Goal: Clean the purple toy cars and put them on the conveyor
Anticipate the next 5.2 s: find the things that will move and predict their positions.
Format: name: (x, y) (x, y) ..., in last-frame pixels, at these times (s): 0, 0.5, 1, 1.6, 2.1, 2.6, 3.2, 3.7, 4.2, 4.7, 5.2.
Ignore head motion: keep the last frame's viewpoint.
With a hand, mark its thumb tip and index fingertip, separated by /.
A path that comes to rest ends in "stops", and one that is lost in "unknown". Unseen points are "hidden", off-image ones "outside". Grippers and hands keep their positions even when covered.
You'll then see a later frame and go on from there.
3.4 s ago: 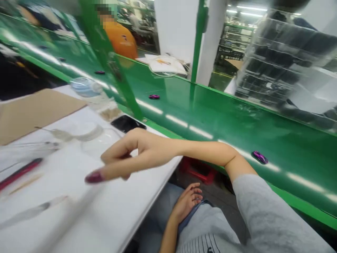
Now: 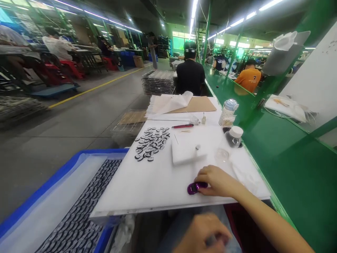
purple toy car: (196, 188) (198, 185) (201, 193) (200, 193) (205, 199) (206, 200) (205, 201) (206, 201) (206, 200) stops
clear plastic syringe: (196, 149) (189, 157) (203, 159) (233, 179) (241, 182) (234, 181) (235, 184) (235, 194) (232, 197) (199, 152) (199, 152)
wooden toothpick: (177, 140) (177, 140) (177, 140) (177, 140) (177, 140) (177, 140) (177, 140) (177, 140) (177, 140) (177, 140) (169, 142)
left hand: (223, 244)/(228, 243) (195, 193)/(199, 184) (199, 200)/(204, 187) (199, 205)/(203, 178) (215, 209)/(206, 186) (213, 202)/(206, 186) (213, 205)/(206, 186) (212, 205)/(206, 187) (213, 204)/(206, 187) (214, 213)/(206, 189) (212, 205)/(203, 189)
right hand: (199, 187)/(201, 186) (189, 159)/(188, 156) (199, 159)/(197, 167) (223, 171)/(222, 187) (235, 175)/(230, 191) (249, 172)/(231, 194) (248, 176)/(229, 196) (250, 189)/(230, 204) (243, 192)/(230, 207) (214, 161)/(210, 156) (172, 153)/(171, 151)

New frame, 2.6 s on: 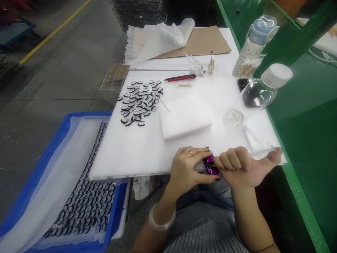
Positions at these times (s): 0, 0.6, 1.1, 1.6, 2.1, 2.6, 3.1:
clear plastic syringe: (255, 155) (258, 159) (257, 173) (254, 179) (205, 114) stops
wooden toothpick: (164, 105) (164, 105) (164, 105) (164, 105) (164, 105) (159, 100) hidden
left hand: (220, 173)/(212, 155) (220, 175)/(212, 155) (218, 173)/(213, 155) (220, 173)/(213, 155) (221, 181)/(212, 157) (218, 171)/(208, 155) unknown
right hand: (291, 148)/(247, 170) (292, 156)/(246, 173) (299, 181)/(247, 183) (296, 194)/(249, 191) (230, 128)/(223, 121) (166, 115)/(164, 113) (200, 161)/(191, 165)

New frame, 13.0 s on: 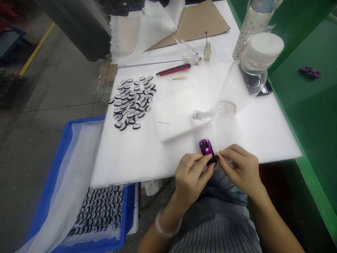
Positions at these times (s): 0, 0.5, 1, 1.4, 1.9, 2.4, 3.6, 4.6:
purple toy car: (207, 150) (208, 152) (208, 152) (209, 153) (210, 153) (212, 155) (211, 158) (211, 159)
white wiping tissue: (222, 157) (223, 158) (222, 154) (218, 157) (256, 132) stops
left hand: (211, 162)/(214, 155) (205, 157)/(208, 148) (210, 165)/(214, 145) (213, 163)/(211, 145) (207, 154)/(212, 145) (208, 155)/(208, 146) (213, 170)/(203, 152) (212, 168)/(203, 152)
right hand: (219, 155)/(217, 157) (218, 156)/(218, 158) (223, 155)/(222, 156) (221, 158)/(219, 160) (227, 154)/(222, 150) (223, 158)/(219, 157) (210, 162)/(206, 151) (210, 150)/(210, 154)

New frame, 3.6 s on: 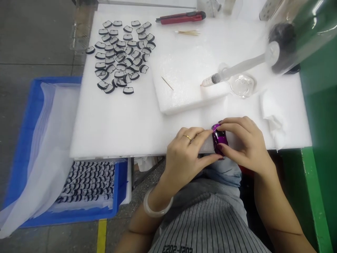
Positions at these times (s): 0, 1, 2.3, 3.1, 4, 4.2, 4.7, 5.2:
purple toy car: (220, 139) (215, 140) (214, 139) (219, 138) (227, 142) (228, 143) (228, 142) (235, 142)
left hand: (222, 151)/(212, 131) (221, 150)/(212, 131) (221, 149)/(211, 130) (223, 152)/(215, 132) (223, 152)/(219, 129) stops
right hand: (219, 143)/(217, 131) (222, 129)/(221, 133) (220, 126)/(218, 125) (222, 127)/(219, 123) (237, 123)/(232, 119) (237, 124)/(232, 121) (238, 120)/(233, 118) (232, 130)/(235, 117)

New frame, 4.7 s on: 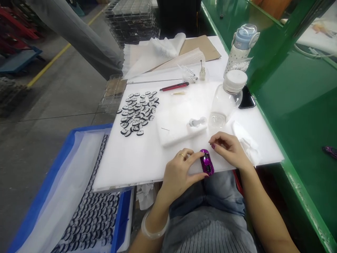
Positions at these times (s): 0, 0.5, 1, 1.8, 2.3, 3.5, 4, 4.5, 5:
purple toy car: (206, 162) (207, 161) (311, 160) outside outside outside outside hidden hidden
purple toy car: (330, 152) (330, 152) (330, 152) (246, 149) (211, 153) (205, 167) stops
clear plastic syringe: (197, 123) (197, 123) (197, 123) (197, 123) (197, 123) (251, 151) (244, 150) (247, 154) (251, 173)
left hand: (209, 172)/(204, 153) (207, 174)/(202, 153) (197, 169)/(198, 161) (205, 168)/(202, 149) (211, 161)/(214, 144) (211, 174)/(209, 158) stops
right hand: (213, 145)/(210, 144) (210, 153)/(212, 143) (295, 161)/(307, 153) (242, 152)/(236, 142) (260, 99)/(255, 99) (284, 140)/(245, 167) (269, 139)/(239, 166) (277, 146)/(241, 169) (286, 174)/(241, 181)

